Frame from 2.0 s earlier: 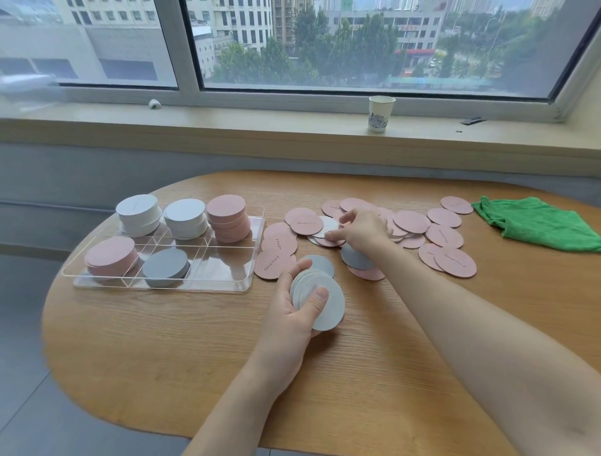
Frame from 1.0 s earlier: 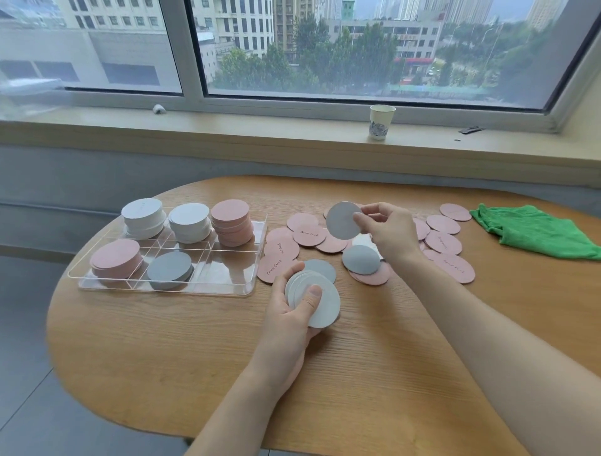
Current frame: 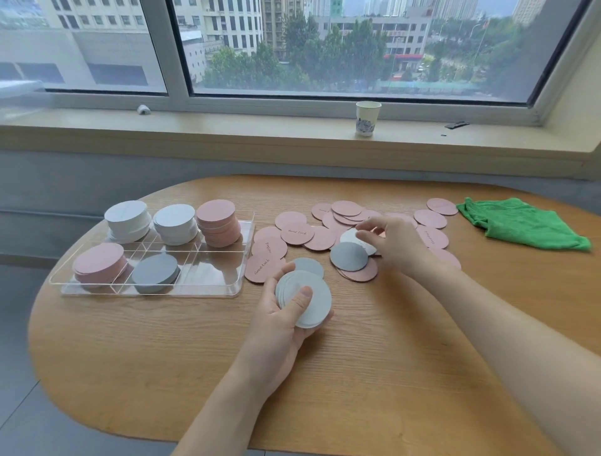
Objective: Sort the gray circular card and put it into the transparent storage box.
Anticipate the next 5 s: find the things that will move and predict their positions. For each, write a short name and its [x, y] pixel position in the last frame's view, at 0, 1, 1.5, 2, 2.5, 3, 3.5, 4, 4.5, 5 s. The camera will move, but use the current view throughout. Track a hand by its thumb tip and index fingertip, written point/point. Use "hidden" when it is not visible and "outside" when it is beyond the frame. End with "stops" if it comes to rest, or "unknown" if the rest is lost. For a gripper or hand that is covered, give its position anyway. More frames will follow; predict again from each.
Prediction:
stack of white round cards: [304, 299] [305, 297] [296, 298] [297, 301] [250, 298] [162, 282] [131, 201] [123, 194] [146, 202] [207, 255]
white round card: [358, 240] [363, 244] [317, 293] [296, 301] hidden hidden hidden hidden hidden hidden
left hand: [314, 291]/[303, 266] [312, 290]/[301, 265] [295, 277]/[294, 261] [297, 289]/[295, 268] [245, 287]/[249, 270] [141, 271]/[134, 261] [90, 268]/[66, 258] [106, 264]/[89, 254] [123, 269]/[107, 256] [154, 276]/[139, 263]
right hand: [358, 234]/[356, 231] [357, 235]/[364, 226] [323, 280]/[338, 275] [300, 310]/[307, 266] [229, 345]/[239, 263] [159, 290]/[169, 286] [133, 200]/[138, 204] [121, 189]/[132, 195] [146, 196]/[154, 203] [205, 251]/[221, 246]

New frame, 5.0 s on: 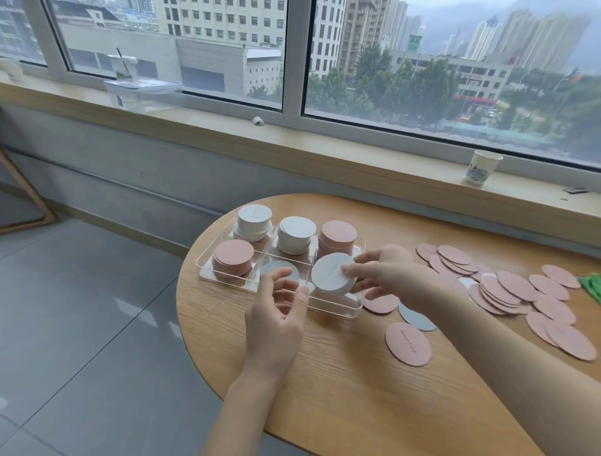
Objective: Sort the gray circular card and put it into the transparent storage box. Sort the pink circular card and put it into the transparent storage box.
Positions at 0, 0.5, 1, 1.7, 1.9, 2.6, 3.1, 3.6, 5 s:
pink round card: [408, 343] [408, 343] [408, 343] [412, 346] [408, 351] [389, 378] [364, 352] hidden hidden
pink round card: [380, 301] [380, 301] [380, 301] [380, 301] [380, 301] [378, 297] [417, 330] [378, 352] [362, 347]
pink round card: [379, 278] [379, 278] [379, 278] [379, 278] [379, 278] [379, 278] [379, 278] [379, 278] [383, 290]
left hand: [305, 286]/[296, 271] [307, 286]/[296, 270] [367, 312]/[359, 294] [392, 340]/[381, 319] [401, 341]/[382, 313] [393, 365]/[382, 325] [355, 338]/[353, 317] [352, 328]/[364, 315] [367, 341]/[373, 316]
right hand: [342, 271]/[349, 268] [345, 274]/[353, 283] [403, 324]/[407, 310] [411, 361]/[419, 334] [417, 358]/[434, 353] [368, 311]/[380, 277] [431, 323]/[423, 320] [385, 341]/[390, 339] [384, 290]/[388, 273]

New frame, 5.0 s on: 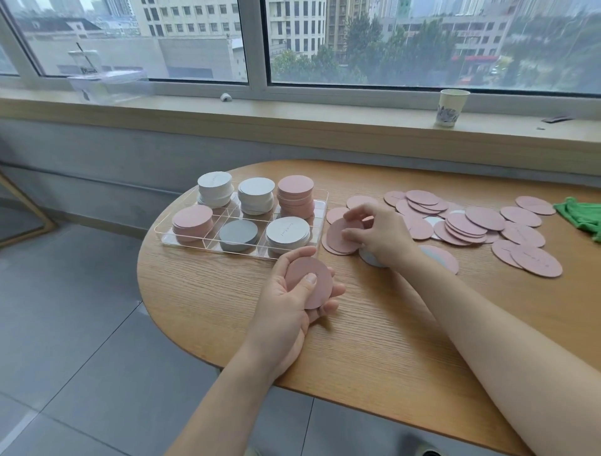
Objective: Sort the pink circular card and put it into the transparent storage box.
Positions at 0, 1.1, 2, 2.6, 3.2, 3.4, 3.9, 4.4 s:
pink round card: [371, 215] [371, 215] [371, 215] [371, 215] [376, 212] [369, 210] [329, 282] [325, 290]
pink round card: [344, 236] [317, 284] [305, 282] hidden hidden hidden hidden hidden
pink round card: [331, 244] [331, 244] [355, 231] [317, 287] [326, 286] [325, 286] hidden hidden
stack of pink round cards: [309, 284] [317, 285] [305, 283] [314, 288] [322, 288] [322, 288] [316, 295] [324, 291]
left hand: [313, 276]/[317, 252] [320, 287]/[324, 257] [309, 263]/[311, 251] [318, 277]/[322, 256] [327, 280]/[331, 258] [326, 278]/[331, 258] [311, 264]/[321, 254] [327, 283]/[329, 259]
right hand: [342, 234]/[345, 218] [340, 238]/[349, 229] [367, 229]/[367, 231] [336, 265]/[341, 255] [366, 219]/[387, 205] [378, 207]/[380, 203] [342, 274]/[345, 272] [362, 239]/[366, 241]

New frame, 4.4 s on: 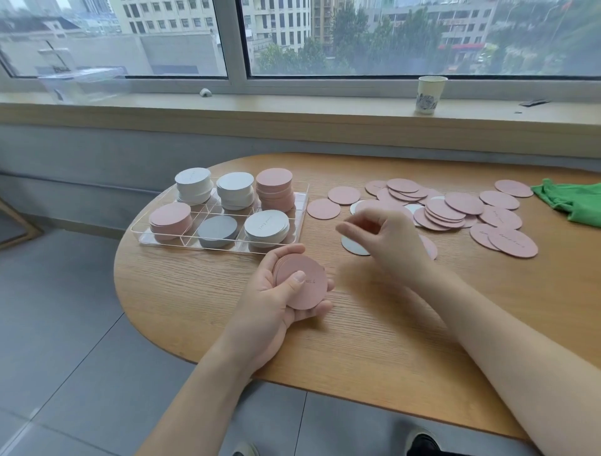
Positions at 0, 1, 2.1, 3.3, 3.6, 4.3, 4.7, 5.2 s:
pink round card: [372, 209] [370, 206] [293, 276] [287, 271] hidden hidden hidden hidden
pink round card: [344, 195] [344, 195] [344, 195] [338, 217] [311, 265] [296, 276] [297, 277] hidden
pink round card: [323, 209] [323, 209] [323, 209] [323, 209] [323, 209] [323, 209] [319, 214] [338, 245]
stack of pink round cards: [300, 282] [300, 280] [297, 277] [289, 274] [287, 282] [295, 277] stops
left hand: [304, 274]/[306, 250] [308, 277]/[310, 250] [304, 274]/[302, 247] [295, 267]/[292, 245] [282, 253]/[292, 242] [307, 277]/[302, 246] [307, 278]/[301, 247] [305, 265]/[298, 243]
right hand: [339, 228]/[343, 230] [364, 217]/[372, 193] [330, 213]/[335, 209] [342, 217]/[346, 208] [317, 265]/[315, 249] [323, 209]/[330, 202] [314, 222]/[328, 202] [351, 233]/[357, 231]

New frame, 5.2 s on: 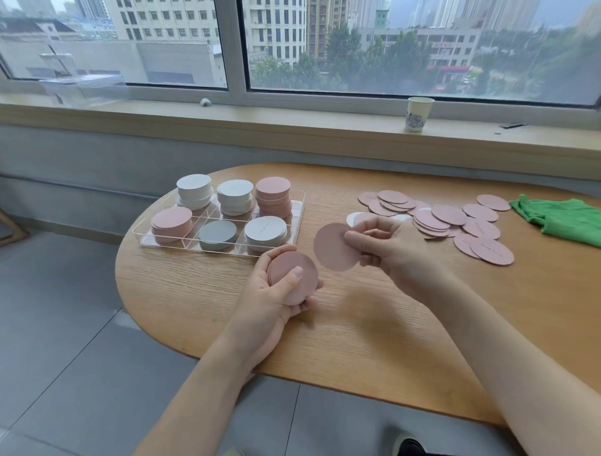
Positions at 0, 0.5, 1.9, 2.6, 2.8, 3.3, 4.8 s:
gray round card: [389, 257] [389, 257] [389, 257] [389, 257] [394, 261] [407, 259] [394, 282]
pink round card: [337, 247] [331, 302] [324, 295] hidden hidden hidden hidden
pink round card: [384, 226] [384, 226] [360, 267] [326, 292] [326, 291] [327, 291] hidden
pink round card: [422, 264] [422, 264] [422, 264] [422, 264] [422, 264] [422, 264] [371, 275]
stack of pink round cards: [292, 277] [324, 294] [318, 290] [326, 293] [326, 292] [327, 292] [340, 286]
left hand: [304, 268]/[297, 247] [341, 296]/[332, 263] [345, 290]/[327, 256] [343, 293]/[335, 262] [343, 294]/[335, 262] [346, 294]/[336, 261] [374, 295]/[352, 257]
right hand: [347, 239]/[353, 237] [348, 274]/[355, 279] [375, 256]/[373, 251] [396, 256]/[409, 241] [392, 261]/[408, 246] [410, 243]/[415, 242] [384, 257]/[385, 264]

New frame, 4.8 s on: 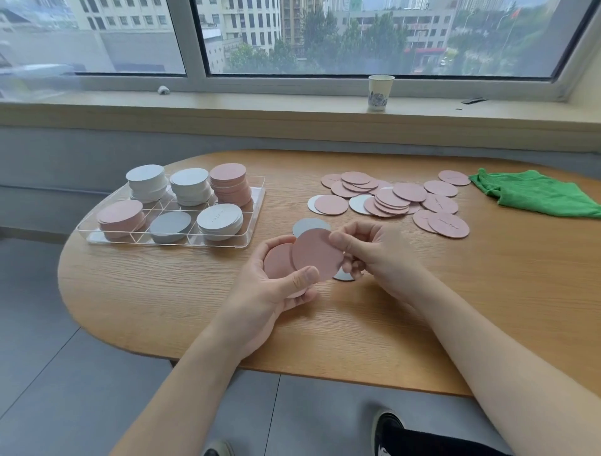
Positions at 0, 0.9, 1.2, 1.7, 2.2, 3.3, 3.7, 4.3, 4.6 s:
pink round card: [316, 255] [288, 273] [288, 272] [285, 272] hidden hidden hidden hidden hidden
pink round card: [331, 205] [331, 205] [329, 204] [325, 215] [286, 271] [369, 284] hidden hidden hidden
pink round card: [449, 225] [449, 225] [449, 225] [449, 225] [449, 225] [449, 231] [403, 272] [376, 290] [373, 286]
stack of pink round cards: [285, 268] [287, 274] [287, 273] [285, 273] [288, 276] [365, 284] stops
left hand: [317, 275]/[300, 238] [300, 260]/[298, 241] [300, 262]/[297, 242] [309, 267]/[294, 239] [316, 280]/[299, 242] [382, 290]/[374, 266] [373, 260]/[369, 256] [392, 290]/[377, 262] [390, 288]/[375, 262]
right hand: [330, 236]/[334, 243] [325, 205]/[337, 196] [321, 211]/[338, 190] [340, 209]/[344, 201] [310, 268]/[313, 261] [450, 226]/[457, 211] [411, 265]/[408, 255] [384, 278]/[389, 275] [415, 229]/[419, 227]

